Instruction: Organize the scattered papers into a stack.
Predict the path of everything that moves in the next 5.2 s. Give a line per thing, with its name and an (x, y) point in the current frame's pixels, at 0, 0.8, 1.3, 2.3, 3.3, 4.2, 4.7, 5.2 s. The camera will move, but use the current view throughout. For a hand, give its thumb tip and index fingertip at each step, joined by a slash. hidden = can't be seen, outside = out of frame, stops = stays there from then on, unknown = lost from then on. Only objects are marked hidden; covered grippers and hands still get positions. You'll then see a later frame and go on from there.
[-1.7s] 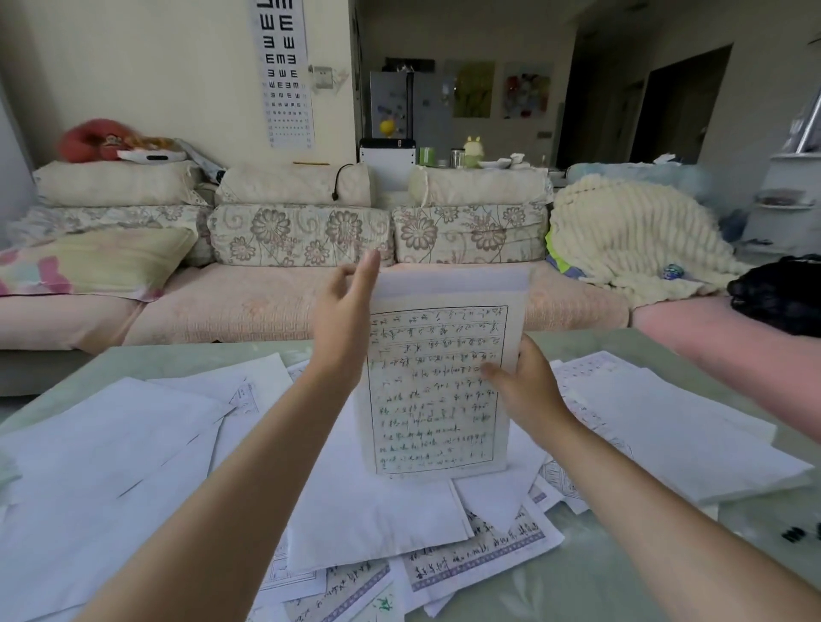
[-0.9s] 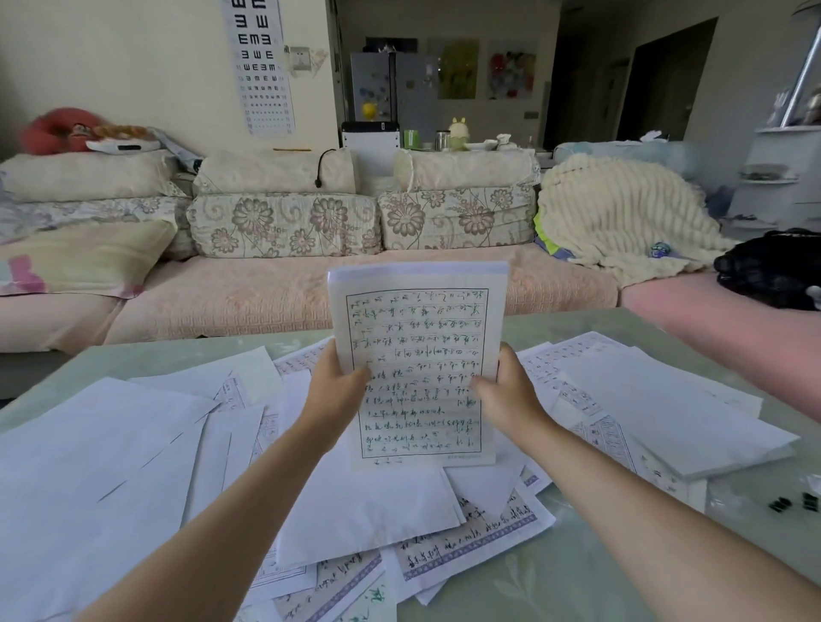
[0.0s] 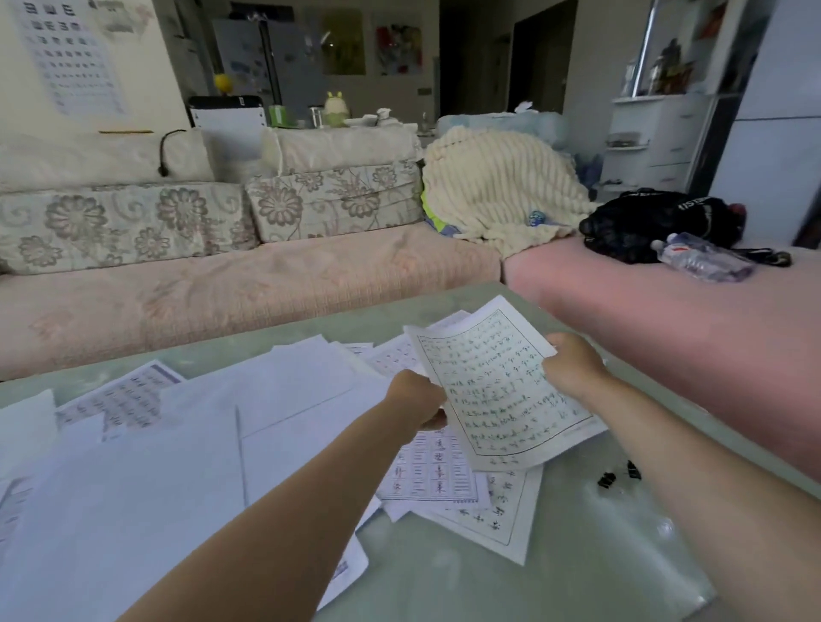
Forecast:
bundle of white sheets and worksheets: (141, 513) (141, 513) (126, 560) (183, 506) (51, 600) (175, 472) (306, 435) (304, 421)
plain white sheet: (263, 385) (263, 385) (263, 385) hidden hidden hidden (207, 400) (174, 386)
left hand: (438, 400)/(445, 400) (330, 425)/(336, 406) (160, 514)/(144, 459) (40, 516)/(37, 506) outside (32, 477)/(45, 447) (163, 456)/(172, 450) (65, 404)/(77, 404)
right hand: (557, 364)/(531, 349) (377, 400)/(373, 383) (208, 454)/(229, 439) (282, 451)/(281, 445) (162, 511)/(166, 490) (256, 450)/(259, 442) (364, 415)/(368, 413) (373, 415)/(374, 409)

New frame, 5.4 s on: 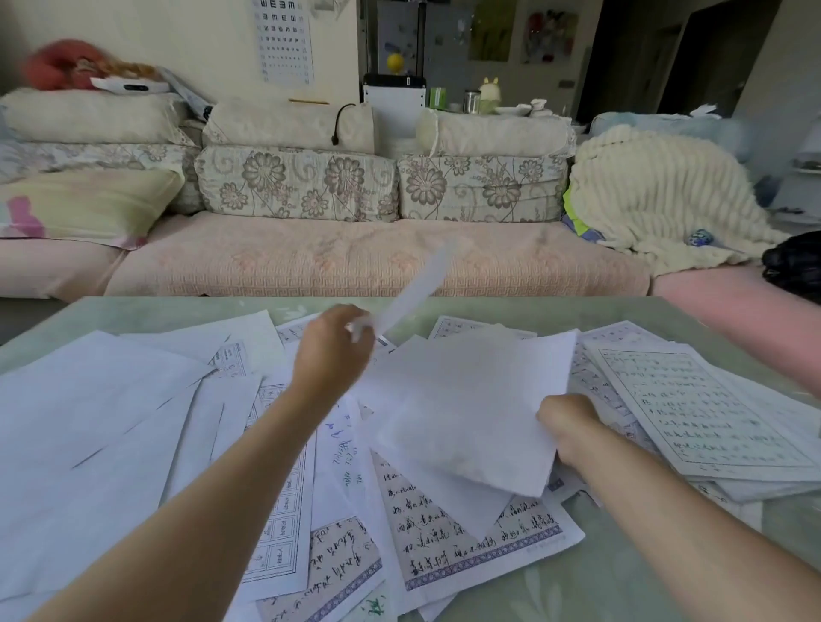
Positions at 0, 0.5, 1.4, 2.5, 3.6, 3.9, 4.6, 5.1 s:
bundle of white sheets and worksheets: (488, 410) (473, 419) (467, 413) (391, 445) (459, 477) (432, 473) (388, 500) (411, 408)
printed character grid worksheets: (280, 519) (280, 519) (280, 519) (280, 519) (301, 423) (300, 436) (355, 447) hidden
left hand: (361, 323)/(366, 317) (496, 440)/(490, 441) (361, 369)/(371, 364) (335, 392)/(346, 373) (289, 473)/(298, 457) (272, 414)/(305, 394) (389, 502)/(380, 431) (348, 396)/(292, 367)
right hand: (549, 417)/(538, 414) (512, 422)/(519, 417) (533, 388)/(536, 366) (454, 381)/(442, 395) (499, 436)/(507, 403) (472, 439)/(479, 421) (443, 439)/(436, 435) (450, 398)/(464, 370)

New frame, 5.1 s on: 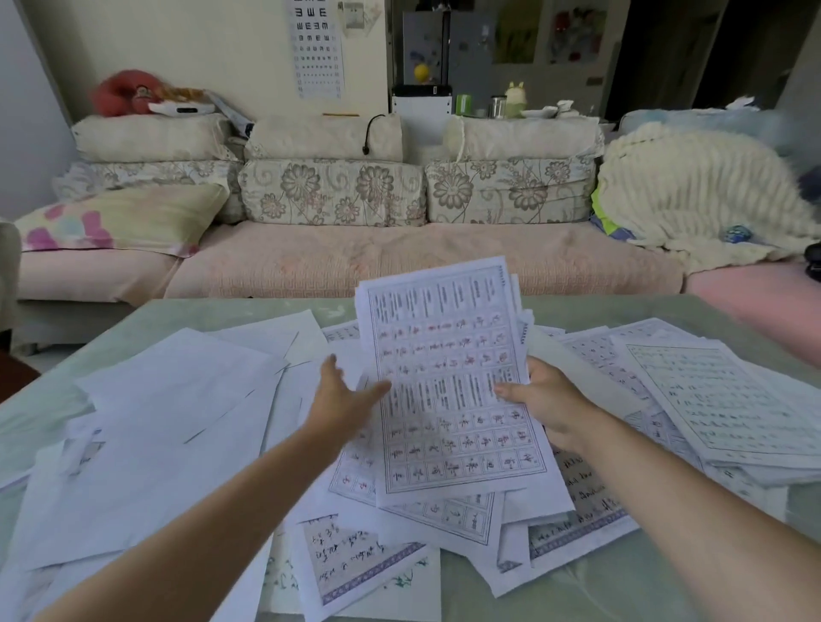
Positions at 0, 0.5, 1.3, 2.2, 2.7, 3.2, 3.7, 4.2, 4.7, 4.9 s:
bundle of white sheets and worksheets: (449, 391) (452, 286) (442, 327) (518, 364) (730, 393) (727, 408) (743, 407) stops
off-white paper bundle: (584, 378) (584, 378) (584, 378) (584, 378) (584, 378) (584, 378) (558, 366) (543, 383) (511, 438) (502, 441)
purple-bordered handwritten sheet: (577, 507) (577, 507) (577, 507) (577, 507) (577, 507) (577, 507) (577, 507) (577, 507) (515, 503) (516, 511)
left hand: (392, 381)/(341, 357) (415, 315)/(400, 288) (393, 289)/(378, 272) (458, 368)/(456, 357) (664, 387)/(667, 390) (670, 383)/(645, 360) (572, 438)/(538, 381) (505, 428)/(491, 377) (442, 435)/(405, 378) (421, 412)/(407, 395)
right hand: (483, 384)/(495, 361) (514, 295)/(527, 265) (499, 334)/(492, 311) (576, 372)/(568, 350) (808, 394)/(774, 381) (772, 396)/(763, 381) (576, 393)/(595, 370) (574, 412)/(594, 394) (541, 448)/(564, 418) (554, 455)/(558, 428)

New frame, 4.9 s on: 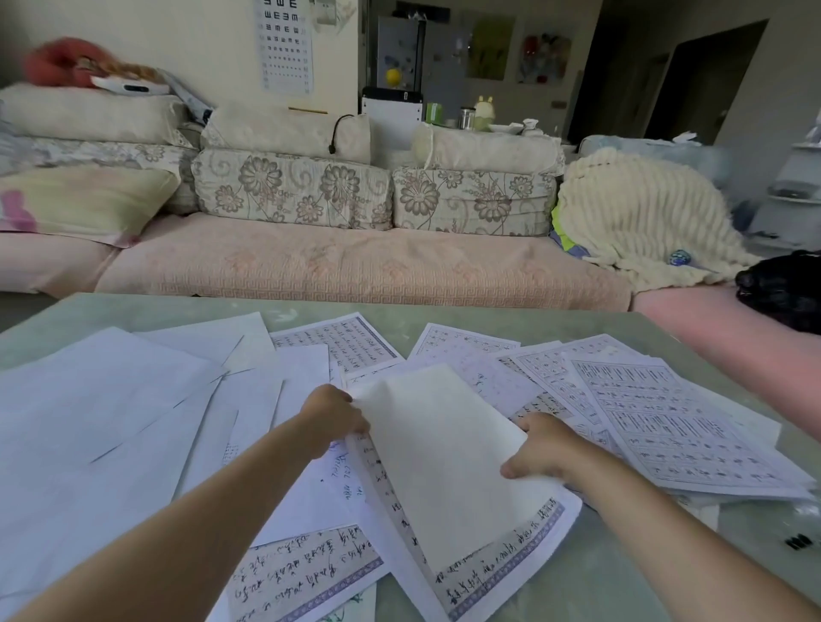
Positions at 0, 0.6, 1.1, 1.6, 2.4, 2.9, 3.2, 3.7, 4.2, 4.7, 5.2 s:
off-white paper bundle: (449, 462) (451, 428) (496, 456) (466, 438) (528, 415) (520, 415) (514, 414) (499, 414) (448, 428) (460, 335) (462, 343)
purple-bordered handwritten sheet: (455, 545) (495, 534) hidden hidden hidden hidden hidden hidden hidden hidden hidden
thin sheet with blue handwriting: (340, 477) (340, 477) (391, 490) (378, 489) (418, 437) (414, 429) (421, 395) (399, 399) (380, 405) hidden hidden
left hand: (367, 428)/(354, 409) (378, 393)/(392, 374) (370, 445)/(325, 395) (343, 392)/(352, 388) (389, 392)/(392, 381) (428, 409)/(382, 368) (418, 376)/(408, 376) (390, 416)/(395, 402) (396, 419)/(397, 400) (402, 338)/(401, 310) (422, 320)/(407, 294)
right hand: (502, 475)/(507, 446) (494, 428)/(497, 415) (547, 450)/(541, 431) (518, 430)/(505, 417) (573, 422)/(588, 412) (569, 419)/(571, 412) (567, 420)/(573, 414) (543, 422)/(550, 416) (500, 427)/(496, 422) (510, 355)/(510, 341) (510, 337)/(527, 320)

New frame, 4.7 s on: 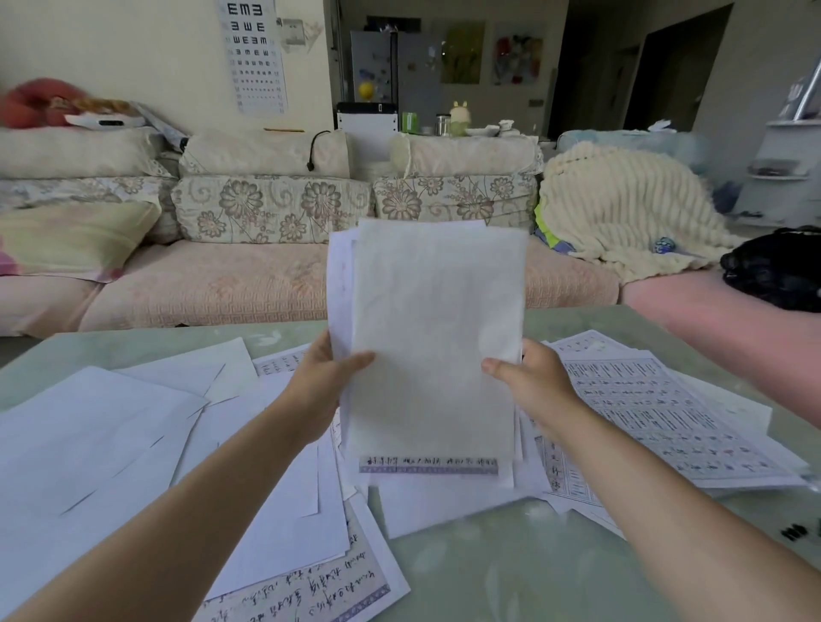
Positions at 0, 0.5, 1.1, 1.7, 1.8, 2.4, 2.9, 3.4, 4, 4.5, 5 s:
off-white paper bundle: (436, 346) (437, 355) (429, 355) (531, 431) (529, 429) (511, 431) (507, 427) (468, 420) (385, 423) (393, 464) (418, 522)
purple-bordered handwritten sheet: hidden hidden hidden hidden hidden hidden hidden hidden (493, 387) (440, 371) (379, 443)
left hand: (374, 356)/(371, 327) (390, 337)/(373, 311) (372, 357)/(374, 334) (410, 389)/(407, 378) (423, 384)/(402, 367) (436, 382)/(399, 369) (445, 369)/(452, 379) (427, 386)/(421, 372) (333, 400)/(334, 389) (330, 409)/(341, 418) (362, 424)/(354, 410)
right hand: (487, 363)/(486, 349) (484, 345)/(499, 327) (485, 360)/(481, 339) (579, 408)/(576, 401) (578, 408)/(575, 400) (560, 408)/(567, 395) (554, 410)/(563, 395) (525, 408)/(512, 404) (480, 422)/(483, 414) (454, 421)/(447, 420) (439, 454)/(432, 432)

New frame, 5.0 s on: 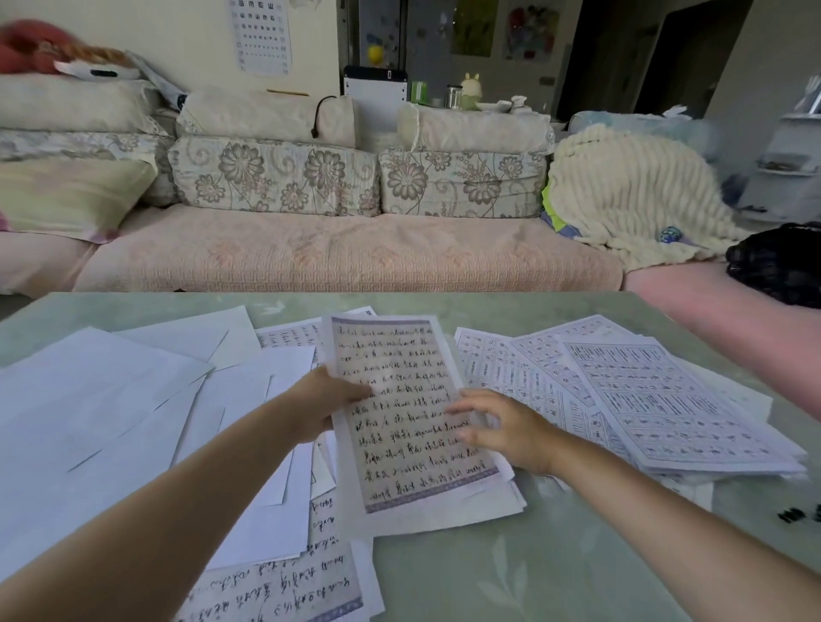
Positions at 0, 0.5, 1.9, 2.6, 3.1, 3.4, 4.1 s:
off-white paper bundle: (430, 494) (401, 499) stops
purple-bordered handwritten sheet: (410, 413) (402, 470) (402, 470) hidden hidden hidden hidden
printed character worksheet: (507, 372) (502, 389) (412, 392) (358, 415) (356, 413) (356, 413) hidden
printed worksheet with blank back: hidden hidden (541, 409) (523, 414) (526, 395) (516, 377) (381, 386)
left hand: (372, 397)/(364, 383) (325, 414)/(293, 349) (367, 397)/(351, 379) (427, 445)/(427, 408) (478, 426)/(500, 405) (479, 383)/(492, 340) (327, 380)/(323, 379)
right hand: (451, 429)/(443, 408) (467, 443)/(488, 394) (487, 455)/(501, 397) (494, 452)/(497, 417) (511, 428)/(519, 385) (539, 386)/(537, 394) (448, 387)/(434, 377)

